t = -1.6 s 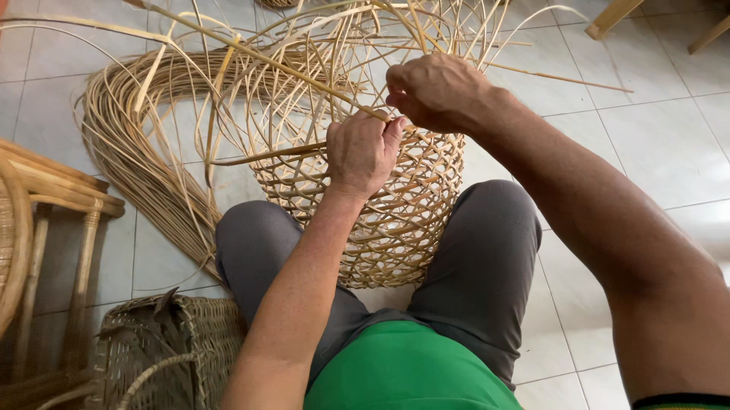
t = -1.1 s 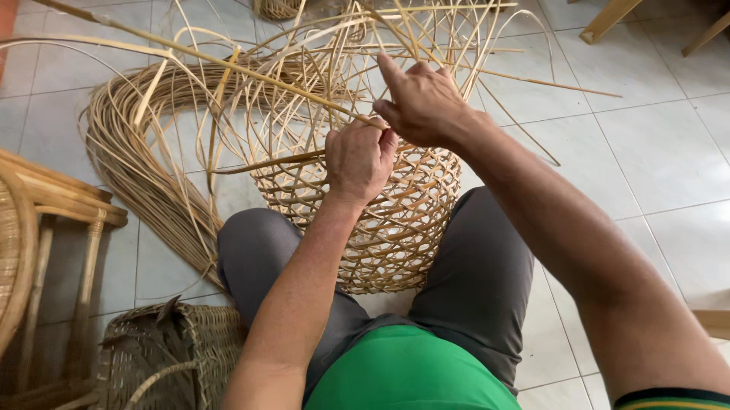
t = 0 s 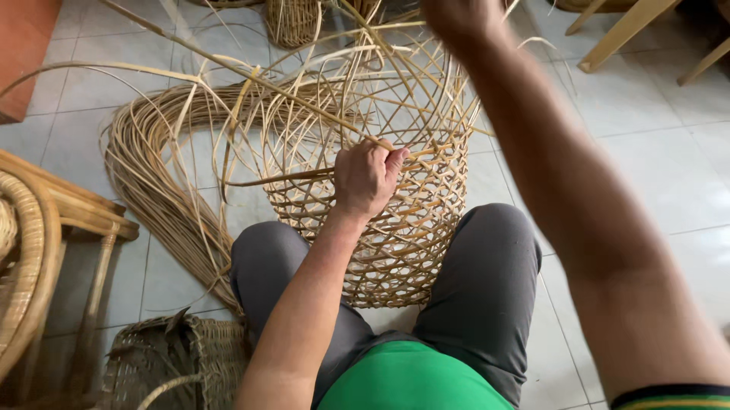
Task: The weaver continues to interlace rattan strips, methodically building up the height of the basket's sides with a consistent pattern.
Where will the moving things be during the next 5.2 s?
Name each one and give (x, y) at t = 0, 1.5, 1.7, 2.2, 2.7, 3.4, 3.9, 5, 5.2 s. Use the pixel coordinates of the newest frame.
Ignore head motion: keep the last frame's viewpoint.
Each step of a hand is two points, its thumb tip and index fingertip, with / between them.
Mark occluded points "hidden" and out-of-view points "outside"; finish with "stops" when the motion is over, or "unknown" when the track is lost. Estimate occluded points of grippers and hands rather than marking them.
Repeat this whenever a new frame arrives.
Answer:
left hand: (407, 150)/(390, 158) (411, 147)/(393, 156) (407, 145)/(390, 157) (409, 142)/(392, 156) (411, 146)/(393, 155) (399, 130)/(386, 131) (386, 136)/(379, 142) (389, 143)/(381, 148) (387, 153)/(383, 148)

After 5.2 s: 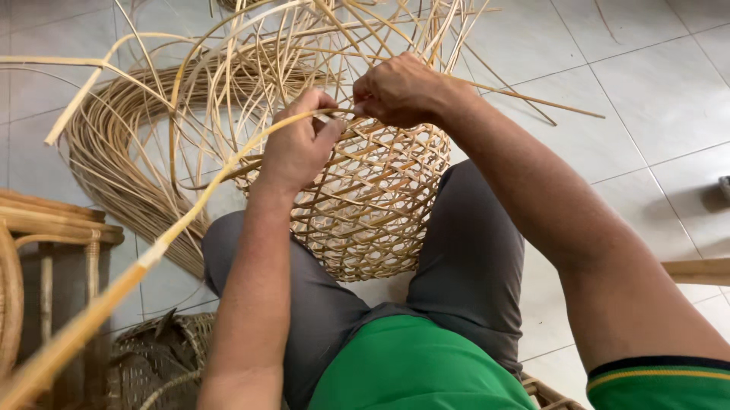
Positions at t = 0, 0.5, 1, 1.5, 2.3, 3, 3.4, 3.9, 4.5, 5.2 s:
left hand: (343, 119)/(337, 113) (348, 130)/(332, 126) (349, 124)/(346, 98) (345, 123)/(343, 127) (346, 133)/(338, 135) (340, 127)/(354, 115) (338, 124)/(353, 119) (348, 123)/(356, 126) (344, 119)/(358, 124) (350, 123)/(356, 124)
right hand: (357, 108)/(369, 116) (356, 109)/(372, 115) (357, 106)/(373, 116) (354, 109)/(374, 118) (345, 118)/(377, 120) (374, 92)/(380, 94) (416, 101)/(423, 78) (400, 170)/(432, 81) (383, 94)/(407, 111) (369, 116)/(363, 118)

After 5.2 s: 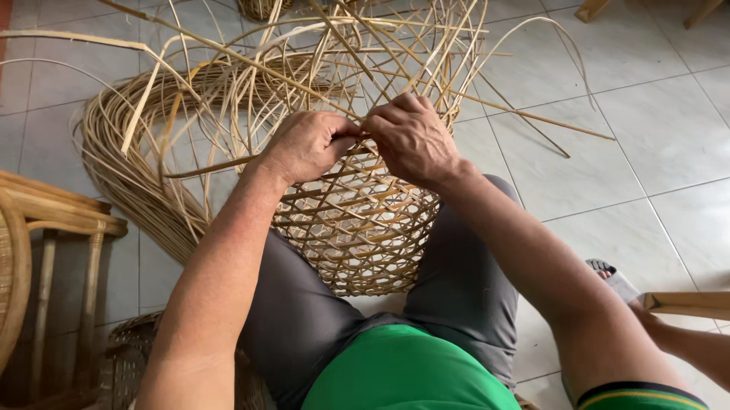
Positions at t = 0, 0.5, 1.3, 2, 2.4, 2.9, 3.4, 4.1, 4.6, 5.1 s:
left hand: (355, 140)/(362, 142) (340, 151)/(353, 123) (281, 173)/(286, 169) (327, 135)/(325, 129) (322, 129)/(294, 124) (318, 146)/(320, 135) (330, 138)/(325, 141) (326, 136)/(318, 146) (281, 265)/(289, 263) (72, 280)/(88, 256)
right hand: (374, 134)/(369, 136) (359, 137)/(352, 135) (359, 135)/(350, 130) (361, 137)/(352, 130) (358, 136)/(368, 144) (360, 138)/(365, 144) (362, 138)/(359, 140) (360, 142)/(357, 142) stops

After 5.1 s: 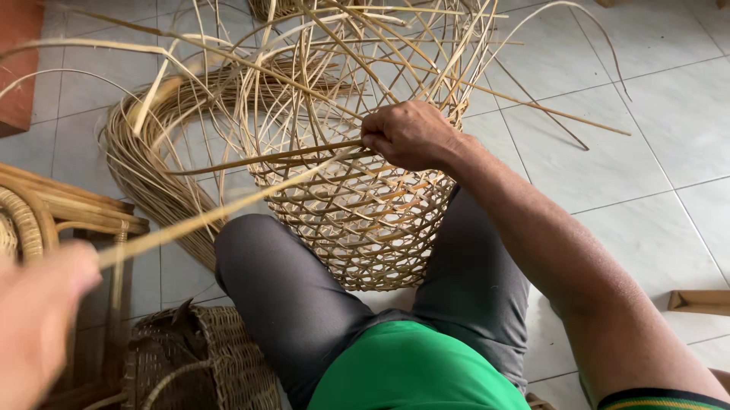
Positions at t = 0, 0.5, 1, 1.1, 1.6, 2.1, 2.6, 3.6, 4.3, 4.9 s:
left hand: (97, 276)/(110, 254) (349, 144)/(340, 163) (345, 105)/(334, 92) (337, 107)/(329, 79) (325, 141)/(311, 123) (262, 102)/(269, 104) (283, 120)/(283, 135) (146, 34)/(148, 59) (147, 112)/(170, 111) (234, 125)/(243, 120)
right hand: (366, 136)/(369, 143) (370, 133)/(362, 132) (354, 140)/(364, 141) (354, 135)/(367, 141) (352, 142)/(371, 146) (350, 143)/(372, 146) (349, 140)/(370, 145) (348, 142)/(371, 141) (354, 140)/(370, 144) (354, 141)/(369, 145)

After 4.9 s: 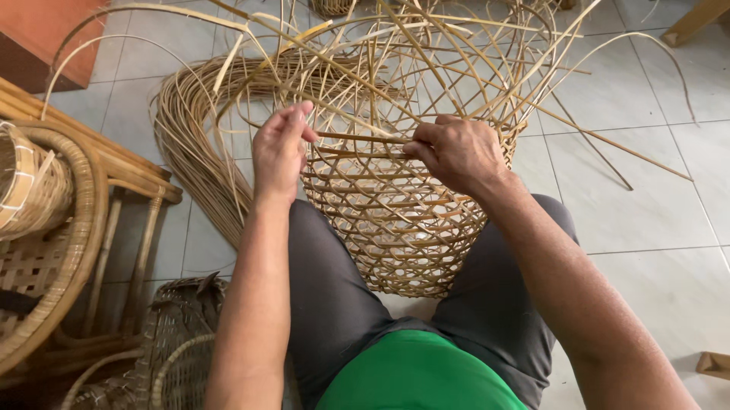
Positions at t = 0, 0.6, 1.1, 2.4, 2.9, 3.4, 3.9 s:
left hand: (297, 112)/(305, 109) (288, 85)/(294, 84) (307, 102)/(299, 111) (443, 204)/(414, 223) (439, 207)/(418, 212) (439, 161)/(423, 177) (356, 281)/(359, 273)
right hand: (406, 145)/(419, 150) (403, 145)/(420, 146) (404, 144)/(419, 144) (406, 144)/(420, 146) (410, 146)/(424, 147) (423, 150)/(432, 151) (402, 144)/(422, 147)

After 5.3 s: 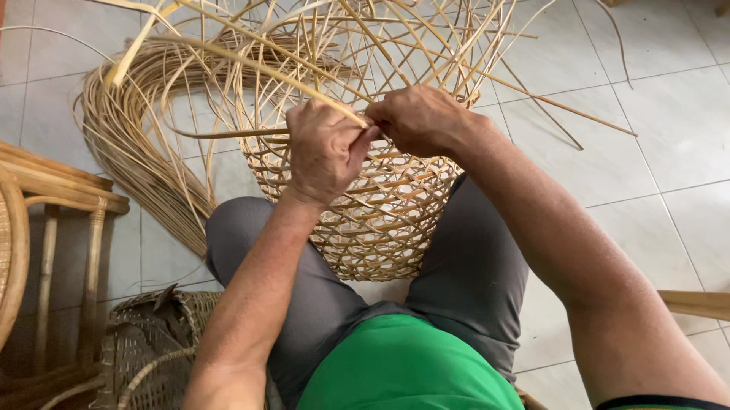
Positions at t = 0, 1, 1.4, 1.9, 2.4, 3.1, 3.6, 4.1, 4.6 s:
open-weave rattan basket: (363, 194) (364, 194) (364, 195) (363, 194) (366, 195) (366, 202) (364, 205) (360, 208) (357, 196)
left hand: (378, 128)/(368, 133) (358, 139)/(326, 137) (356, 141)/(330, 133) (356, 143)/(338, 123) (358, 146)/(339, 134) (346, 121)/(337, 138) (344, 124)/(333, 139) (339, 129)/(339, 144) (339, 116)/(327, 139)
right hand: (376, 127)/(378, 137) (360, 126)/(375, 133) (360, 128)/(376, 136) (361, 130)/(379, 135) (361, 131)/(376, 132) (363, 127)/(378, 126) (368, 127)/(382, 126) (362, 144)/(372, 134) (439, 163)/(453, 119)

